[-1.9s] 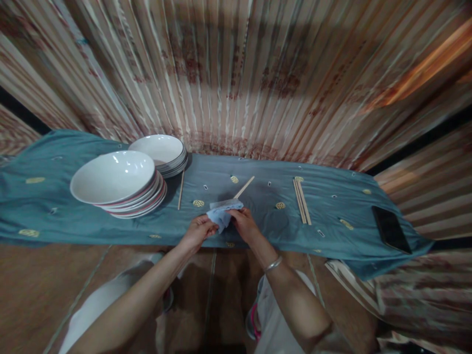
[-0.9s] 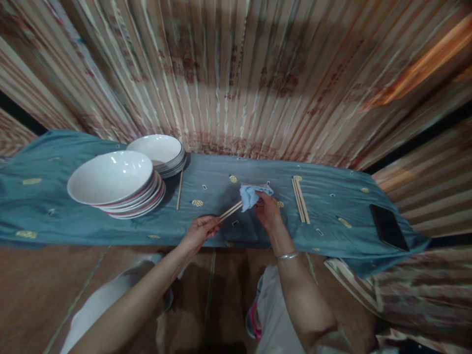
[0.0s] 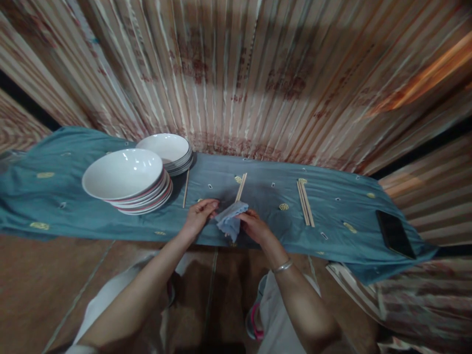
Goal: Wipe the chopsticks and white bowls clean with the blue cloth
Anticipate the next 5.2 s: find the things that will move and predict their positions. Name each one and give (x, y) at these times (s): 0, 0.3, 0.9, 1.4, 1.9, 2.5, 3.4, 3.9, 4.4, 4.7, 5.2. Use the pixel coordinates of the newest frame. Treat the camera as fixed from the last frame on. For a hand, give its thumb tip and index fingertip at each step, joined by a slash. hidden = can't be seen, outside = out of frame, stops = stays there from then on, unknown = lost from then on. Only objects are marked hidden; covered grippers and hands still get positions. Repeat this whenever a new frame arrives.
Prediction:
light blue cloth: (231, 220) (222, 235) (221, 244) (223, 239) (225, 232) (223, 244) (226, 233) (225, 245) (225, 244) (225, 239) (226, 233)
pair of wooden chopsticks: (238, 199) (223, 213) (215, 209) (221, 214) (223, 216) (212, 206) (225, 218) (214, 207) (215, 206) (219, 211) (226, 218)
left hand: (221, 204)/(220, 204) (225, 207)/(223, 209) (218, 202)/(218, 203) (226, 210)/(223, 211) (227, 209)/(223, 213) (216, 200)/(216, 201) (229, 211)/(225, 215) (218, 202)/(217, 202) (218, 201)/(217, 201) (224, 207)/(221, 209) (229, 211)/(225, 214)
right hand: (233, 216)/(234, 215) (222, 230)/(222, 230) (221, 240)/(221, 243) (223, 233)/(223, 234) (224, 227)/(224, 228) (221, 240)/(222, 241) (225, 226)/(225, 227) (223, 241)/(225, 242) (224, 239)/(224, 241) (224, 232)/(225, 234) (225, 226)/(225, 227)

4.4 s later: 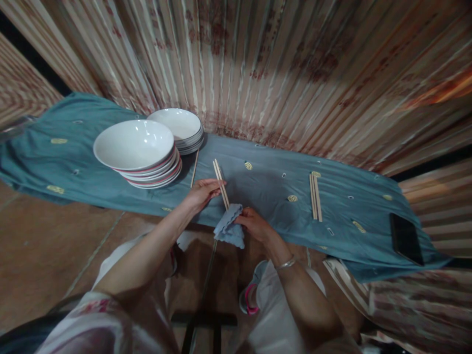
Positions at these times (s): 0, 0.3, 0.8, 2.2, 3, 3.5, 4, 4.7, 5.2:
light blue cloth: (230, 226) (230, 222) (232, 216) (240, 227) (276, 232) (295, 229) (313, 228) (313, 228) (307, 218)
pair of wooden chopsticks: (223, 188) (227, 194) (233, 201) (234, 188) (251, 193) (284, 190) (307, 192) (310, 192) hidden
left hand: (226, 184)/(226, 184) (232, 190)/(228, 192) (237, 195)/(232, 197) (242, 194)/(239, 193) (259, 198)/(255, 198) (292, 198)/(287, 201) (309, 198)/(309, 199) (311, 197)/(311, 194) (260, 193)/(263, 189)
right hand: (229, 221)/(229, 223) (230, 215)/(230, 217) (231, 209)/(231, 210) (239, 220)/(239, 225) (277, 211)/(269, 218) (303, 211)/(296, 207) (324, 208)/(324, 202) (321, 208)/(319, 202) (315, 201)/(305, 197)

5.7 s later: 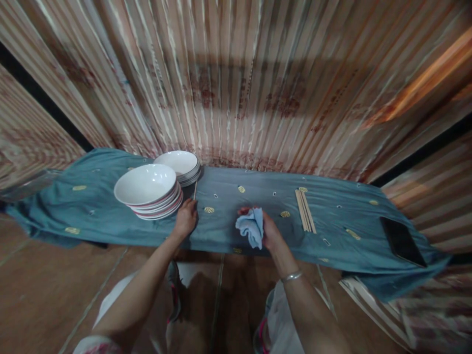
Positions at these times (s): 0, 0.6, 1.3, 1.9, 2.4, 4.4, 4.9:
light blue cloth: (251, 226) (239, 221) (254, 216) (251, 213) (250, 208) (259, 209) (241, 219)
single wooden chopstick: (195, 194) (229, 199) (250, 199) (255, 196) (250, 191) (254, 210) (250, 205)
left hand: (195, 211)/(199, 201) (214, 210)/(214, 204) (230, 216)/(229, 209) (233, 209)/(231, 204) (235, 206)/(231, 203) (239, 224)/(240, 229) (238, 222)/(236, 229)
right hand: (255, 208)/(244, 211) (245, 204)/(237, 208) (260, 201)/(254, 200) (259, 205)/(254, 201) (253, 204)/(252, 201) (261, 210)/(266, 208) (242, 219)/(242, 218)

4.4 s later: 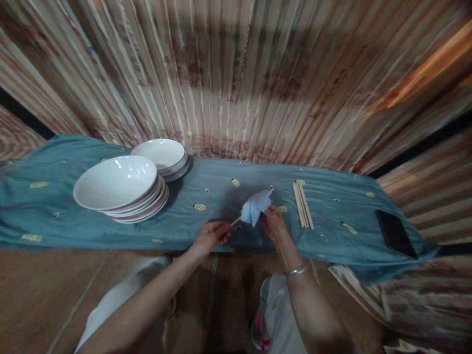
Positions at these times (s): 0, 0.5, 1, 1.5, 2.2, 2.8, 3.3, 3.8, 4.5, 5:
light blue cloth: (254, 207) (235, 219) (252, 209) (268, 202) (259, 206) (264, 204) (266, 202) (244, 213) (246, 212) (267, 202)
right hand: (256, 208)/(262, 206) (236, 219)/(236, 218) (255, 209)/(256, 207) (271, 203)/(273, 202) (261, 206)/(264, 207) (268, 206)/(271, 205) (269, 204)/(272, 204) (246, 212)/(249, 211) (249, 211)/(249, 211) (270, 206)/(273, 205)

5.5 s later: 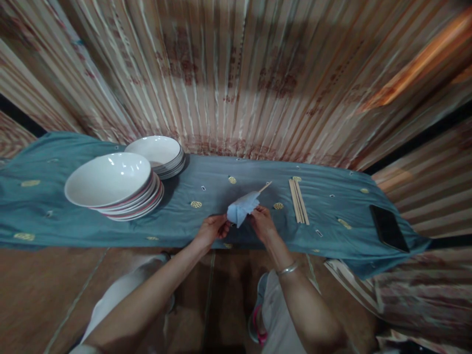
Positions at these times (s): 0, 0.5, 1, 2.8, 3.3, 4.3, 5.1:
light blue cloth: (242, 208) (242, 217) (240, 238) (295, 218) (298, 210) (206, 217) (161, 182)
single wooden chopstick: (248, 202) (248, 197) (233, 211) (286, 194) hidden hidden hidden
left hand: (230, 216)/(228, 226) (226, 210)/(226, 208) (238, 211)/(235, 210) (287, 201)/(289, 204) (280, 206)/(282, 204) (99, 209)/(32, 194) (103, 195)/(72, 185)
right hand: (245, 209)/(245, 208) (243, 214)/(245, 216) (237, 235)/(239, 239) (299, 215)/(297, 223) (302, 209)/(295, 209) (210, 217)/(204, 216) (161, 180)/(162, 186)

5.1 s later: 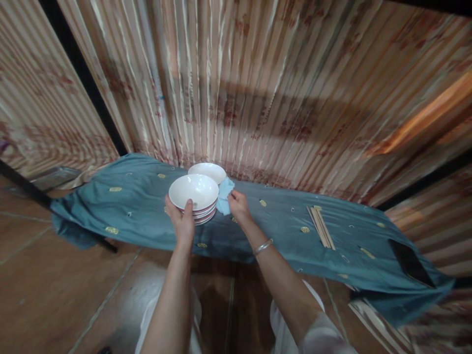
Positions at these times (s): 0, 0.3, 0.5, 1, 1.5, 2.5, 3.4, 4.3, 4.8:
light blue cloth: (225, 196) (222, 195) (223, 195) (227, 193) (280, 216) (270, 226) (269, 229) (278, 216) (280, 226)
white bowl: (194, 192) (194, 191) (193, 190) (193, 188) (249, 202) (269, 220) (275, 227) stops
right hand: (225, 194)/(225, 199) (220, 192)/(220, 198) (220, 192)/(218, 196) (227, 191)/(223, 192) (280, 217)/(277, 216) (277, 230)/(272, 222) (276, 238)/(265, 229) (283, 229)/(275, 218) (286, 234)/(279, 232)

